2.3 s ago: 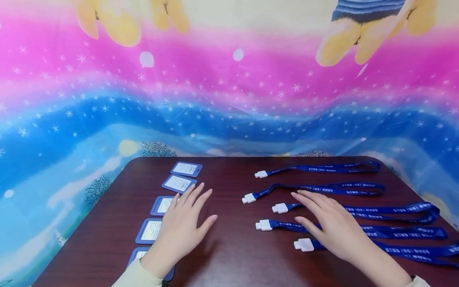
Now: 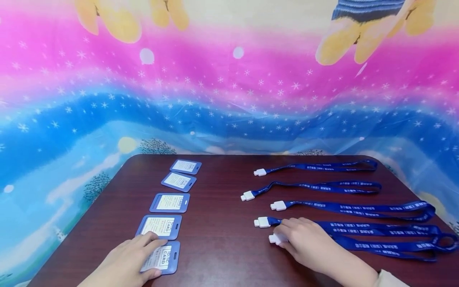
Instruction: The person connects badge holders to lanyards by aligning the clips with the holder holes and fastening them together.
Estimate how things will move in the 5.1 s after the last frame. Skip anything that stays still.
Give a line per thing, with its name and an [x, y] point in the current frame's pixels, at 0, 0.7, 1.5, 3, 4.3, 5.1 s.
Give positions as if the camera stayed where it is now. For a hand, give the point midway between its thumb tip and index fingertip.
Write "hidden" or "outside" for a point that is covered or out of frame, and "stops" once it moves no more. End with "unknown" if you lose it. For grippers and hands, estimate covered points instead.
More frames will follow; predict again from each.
blue lanyard with white clip: [369, 246] [328, 250] [292, 250] [277, 251] [263, 250] [263, 250]
left hand: [166, 262] [167, 262] [166, 262] [163, 262] [169, 247] [170, 234]
right hand: [278, 242] [234, 248] [197, 254] [185, 251] [225, 238] [263, 223]

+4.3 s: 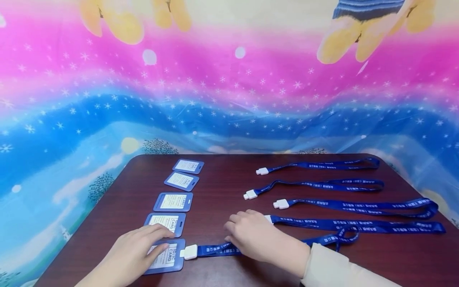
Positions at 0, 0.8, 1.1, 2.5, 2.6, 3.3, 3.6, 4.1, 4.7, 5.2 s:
blue lanyard with white clip: [355, 226] [354, 227] [354, 226] [352, 224] [347, 223] [318, 222] [304, 223] [291, 223] [281, 224] [284, 223]
left hand: [173, 245] [174, 233] [172, 229] stops
right hand: [228, 236] [266, 221] [269, 222] [264, 221] [261, 220] [233, 217] [220, 218] [205, 218] [194, 224] [192, 224]

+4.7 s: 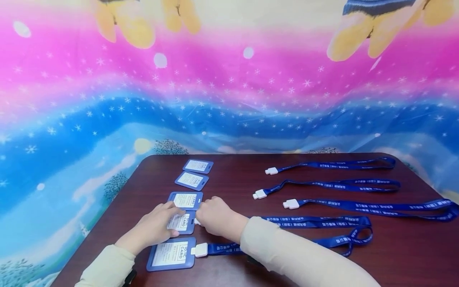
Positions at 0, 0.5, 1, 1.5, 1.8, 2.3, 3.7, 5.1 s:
blue lanyard with white clip: [290, 222] [292, 222] [290, 222] [290, 224] [290, 221] [294, 210] stops
blue lanyard with white clip: [373, 207] [373, 207] [373, 207] [373, 207] [373, 207] [373, 207] [377, 210] [312, 207]
left hand: [184, 226] [185, 226] [185, 226] [187, 228] [187, 227] [186, 218] [191, 199] [193, 200]
right hand: [204, 223] [202, 223] [200, 223] [200, 223] [204, 222] [238, 207] [292, 206] [230, 199]

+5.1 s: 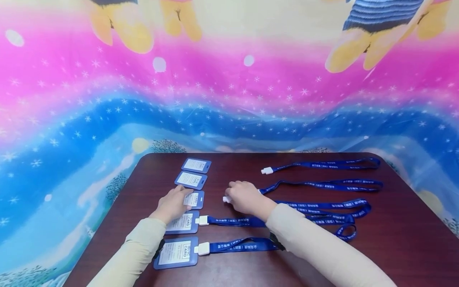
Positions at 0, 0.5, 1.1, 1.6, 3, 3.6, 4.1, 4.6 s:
blue lanyard with white clip: [305, 207] [289, 204] [281, 204] [281, 204] [279, 204] [281, 205] [260, 203] [260, 203]
right hand: [230, 200] [216, 197] [210, 199] [208, 198] [206, 198] [210, 201] [234, 193] [259, 192]

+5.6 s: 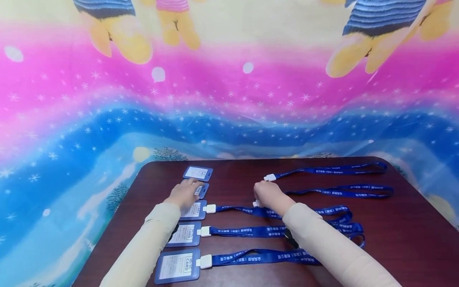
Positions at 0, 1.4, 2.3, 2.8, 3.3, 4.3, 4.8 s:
blue lanyard with white clip: [331, 191] [318, 195] [285, 190] [281, 189] [280, 188] stops
right hand: [261, 203] [248, 192] [219, 186] [216, 188] stops

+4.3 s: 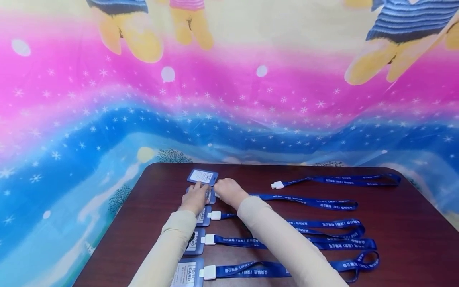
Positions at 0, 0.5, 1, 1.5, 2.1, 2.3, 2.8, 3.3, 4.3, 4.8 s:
blue lanyard with white clip: [341, 180] [341, 180] [341, 180] [341, 180] [341, 180] [342, 179] [343, 180] [341, 181] [328, 182] [295, 180]
left hand: [212, 195] [212, 195] [212, 194] [212, 194] [206, 192] [206, 191] [206, 186] [208, 176] [215, 181] [215, 181]
right hand: [219, 195] [219, 194] [217, 194] [227, 191] [269, 183] [278, 185] [283, 188] [281, 187] [265, 184] [235, 180]

